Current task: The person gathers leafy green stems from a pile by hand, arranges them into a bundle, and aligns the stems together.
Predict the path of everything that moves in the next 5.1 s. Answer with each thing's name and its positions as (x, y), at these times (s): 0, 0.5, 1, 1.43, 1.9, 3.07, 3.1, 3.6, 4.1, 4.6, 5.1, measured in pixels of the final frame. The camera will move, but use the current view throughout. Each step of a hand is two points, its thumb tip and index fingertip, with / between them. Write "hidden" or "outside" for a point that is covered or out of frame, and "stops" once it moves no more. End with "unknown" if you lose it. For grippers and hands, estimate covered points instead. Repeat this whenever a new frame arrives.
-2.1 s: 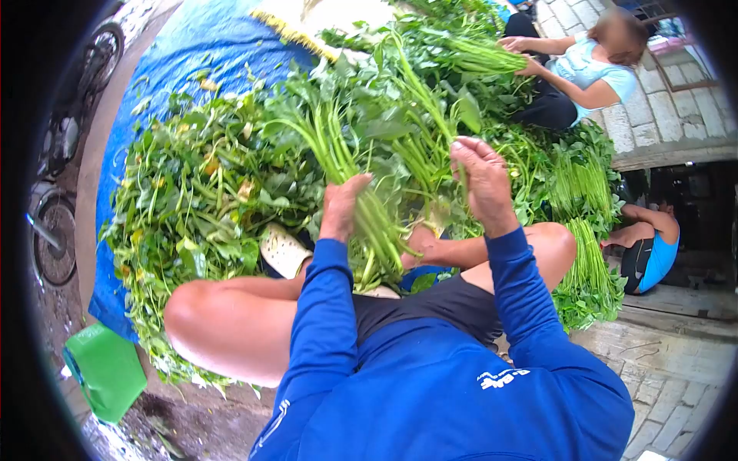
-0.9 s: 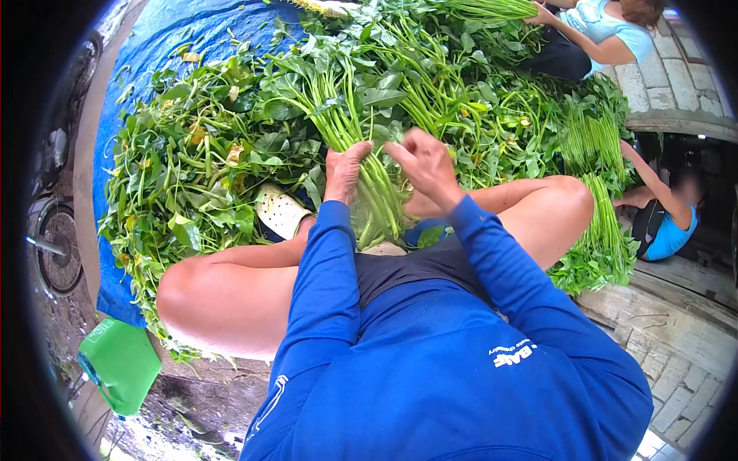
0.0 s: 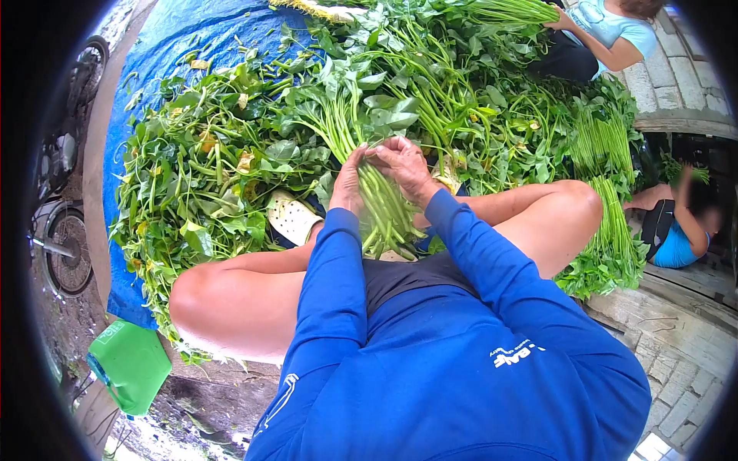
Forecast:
bundle of leafy green stems: (352, 148) (348, 140) (302, 136) (305, 135) (307, 137) (351, 151) (353, 152) (360, 163) (362, 153) (365, 109) (375, 111)
leafy green stem: hidden hidden (420, 110) (409, 97) (444, 79) (365, 137) (367, 138) hidden hidden hidden hidden
green leaf: hidden hidden hidden hidden hidden hidden hidden hidden hidden (446, 62) (428, 56)
left hand: (362, 142)/(373, 150) (355, 142)/(362, 145) (316, 118)/(318, 124) (318, 120)/(322, 128) (320, 125)/(323, 130) (361, 146)/(370, 149) (361, 148)/(371, 152) (379, 165)/(376, 170) (375, 161)/(380, 162) (387, 152)/(385, 142) (394, 157)/(390, 144)
right hand: (376, 149)/(377, 146) (378, 161)/(377, 160) (438, 135)/(438, 133) (421, 121)/(424, 122) (478, 103)/(474, 100) (384, 163)/(386, 162) (383, 164)/(386, 165) (378, 193)/(378, 202) (388, 170)/(390, 170) (403, 74)/(399, 73) (429, 90)/(427, 78)

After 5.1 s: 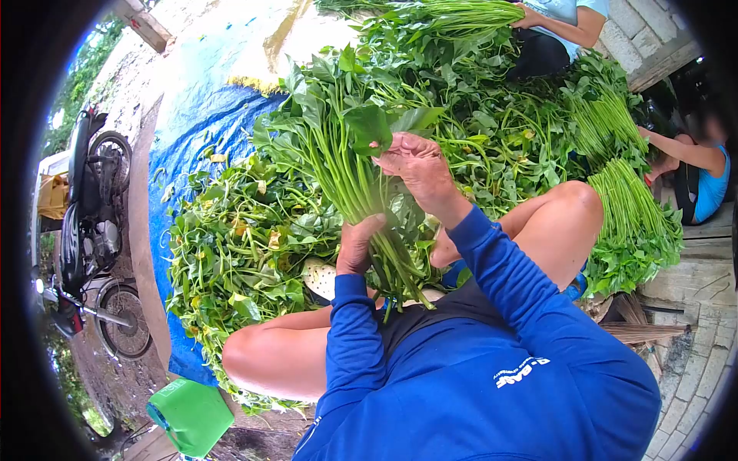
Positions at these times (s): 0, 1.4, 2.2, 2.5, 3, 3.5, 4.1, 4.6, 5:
bundle of leafy green stems: (349, 184) (333, 211) (319, 206) (323, 206) (335, 206) (345, 207) (367, 204) (365, 210) (373, 217)
leafy green stem: hidden (411, 151) (399, 117) (410, 79) (375, 46) (356, 51) (374, 185) (392, 104) (379, 201)
green leaf: (369, 127) (172, 286) hidden hidden hidden hidden hidden hidden hidden
left hand: (381, 216)/(378, 204) (347, 204)/(351, 206) (333, 196)/(338, 198) (341, 200)/(345, 201) (357, 202)/(356, 200) (367, 205)/(370, 205) (382, 204)/(387, 203) (380, 208)/(383, 209) (378, 210)/(384, 211)
right hand: (379, 156)/(375, 145) (234, 326)/(229, 308) (418, 125)/(420, 124) (425, 95)/(425, 90) (389, 68)/(397, 51) (370, 71)/(376, 57) (401, 207)/(398, 190) (419, 129)/(420, 127) (400, 215)/(400, 213)

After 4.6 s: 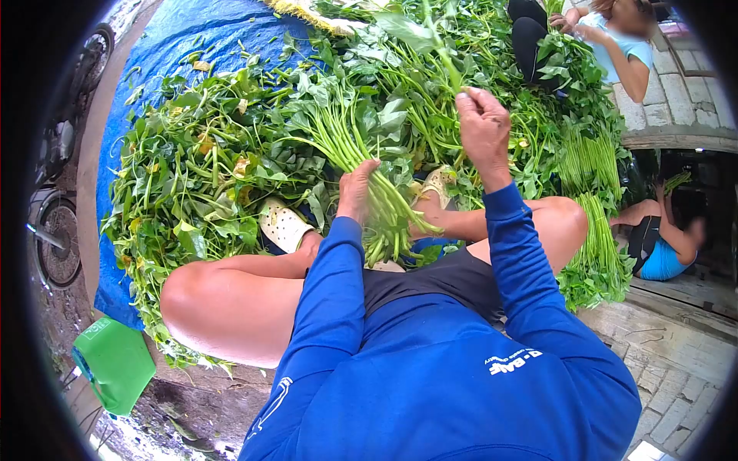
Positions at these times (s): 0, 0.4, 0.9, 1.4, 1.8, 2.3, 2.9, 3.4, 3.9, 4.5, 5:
bundle of leafy green stems: (355, 159) (363, 170) (362, 167) (357, 173) (343, 153) (318, 135) (323, 141) (319, 133) (339, 119) (300, 133) (298, 125)
leafy green stem: (447, 63) (374, 155) (377, 162) hidden hidden hidden hidden hidden hidden hidden hidden
left hand: (374, 162)/(374, 164) (370, 164)/(376, 166) (371, 165)/(374, 168) (376, 176)/(374, 180) (361, 152)/(360, 153) (329, 131)/(337, 133) (338, 133)/(342, 136) (348, 138)/(354, 141) (374, 152)/(368, 139) (326, 139)/(319, 138) (320, 125)/(322, 131)
right hand: (461, 98)/(459, 96) (393, 175)/(391, 174) (389, 186)/(392, 182) (379, 205)/(373, 213) (395, 211)/(402, 211) (445, 213)/(443, 205) (407, 216)/(409, 215) (435, 149)/(434, 142) (367, 99)/(370, 100) (380, 162)/(377, 162) (451, 98)/(447, 97)

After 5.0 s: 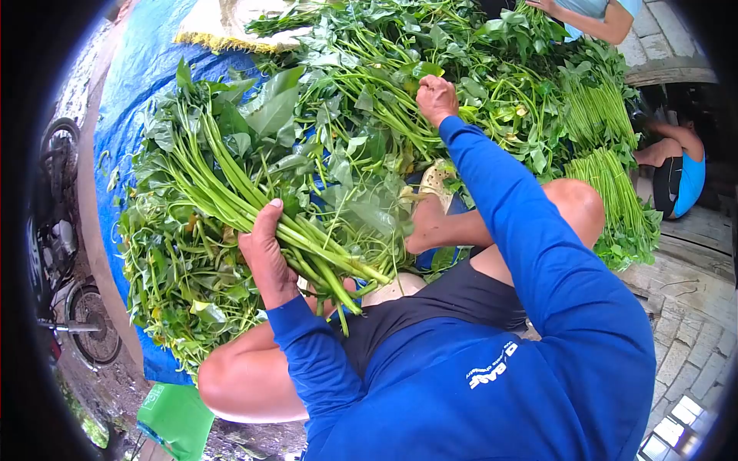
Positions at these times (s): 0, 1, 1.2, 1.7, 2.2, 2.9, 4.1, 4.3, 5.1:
bundle of leafy green stems: (248, 207) (280, 201) (288, 203) (301, 202) (339, 204) (332, 201) (233, 119) (288, 45) outside
leafy green stem: (409, 83) (457, 37) (465, 55) (374, 35) (374, 209) hidden hidden hidden hidden
left hand: (270, 200)/(276, 202) (299, 200)/(305, 200) (312, 204)/(316, 203) (324, 201)/(333, 200) (346, 195)/(352, 193) (349, 199)/(349, 197) (200, 196)/(162, 154) (236, 123)/(190, 59) outside
right hand: (422, 87)/(418, 86) (474, 54)/(467, 59) (472, 56)/(460, 61) (404, 34)/(381, 46) (394, 223)/(381, 207) (362, 233)/(360, 206) (541, 270)/(531, 245) (551, 250)/(529, 228) (229, 217)/(254, 122)

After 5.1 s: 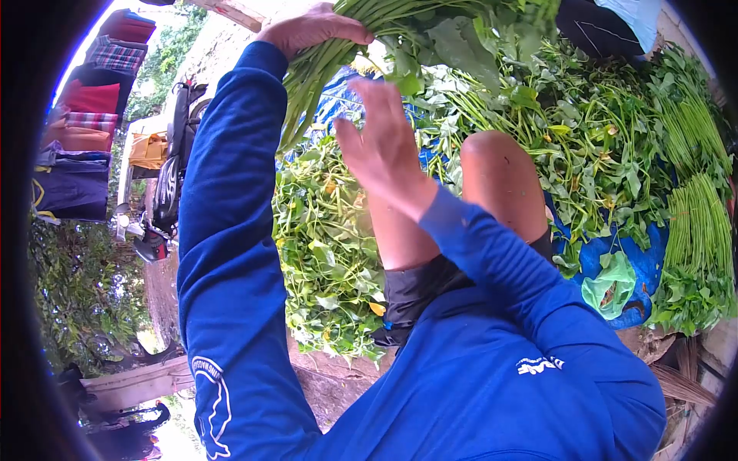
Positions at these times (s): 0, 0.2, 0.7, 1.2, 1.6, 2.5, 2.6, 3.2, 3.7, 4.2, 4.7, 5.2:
bundle of leafy green stems: (375, 21) (378, 18) (398, 29) (575, 90) (485, 193) (460, 235) (465, 236) (469, 244) (479, 239) (480, 241) (486, 248) (476, 234)
left hand: (367, 36)/(353, 40) (370, 45)/(357, 47) (354, 54)/(348, 31) (465, 106)/(475, 76) (432, 192)/(436, 173) (447, 226)/(426, 206) (453, 229)/(443, 208) (453, 228)/(443, 221) (480, 200)/(443, 200) (479, 230)/(491, 220) (476, 244)/(490, 236) (475, 241)/(488, 231)
right hand: (343, 115)/(355, 92) (319, 130)/(316, 126) (371, 234)/(373, 223) (447, 19)/(456, 20) (452, 176)/(473, 171) (476, 268)/(479, 242) (481, 275)/(482, 249) (496, 250)/(480, 229) (503, 249)/(489, 230) (493, 269)/(485, 244) (493, 284)/(477, 268) (491, 276)/(468, 260)

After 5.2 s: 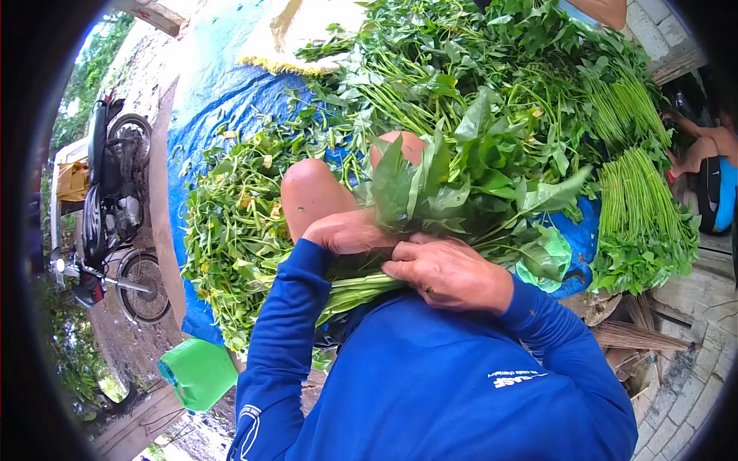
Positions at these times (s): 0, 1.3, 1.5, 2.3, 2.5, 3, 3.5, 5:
bundle of leafy green stems: (398, 242) (382, 252) (383, 242) (402, 245) (388, 246) (394, 237) (402, 242) (411, 232)
left hand: (398, 249)/(411, 235) (374, 232)/(381, 193) (374, 269)/(369, 198) (390, 245)/(392, 219) (377, 247)/(379, 214) (381, 245)/(384, 208) (380, 251)/(388, 213) (392, 241)/(391, 207)
right hand: (419, 283)/(393, 271) (383, 245)/(370, 179) (413, 245)/(374, 179) (373, 145)/(368, 121) (411, 254)/(375, 195) (447, 253)/(441, 235) (408, 193)/(397, 160) (473, 220)/(468, 207)

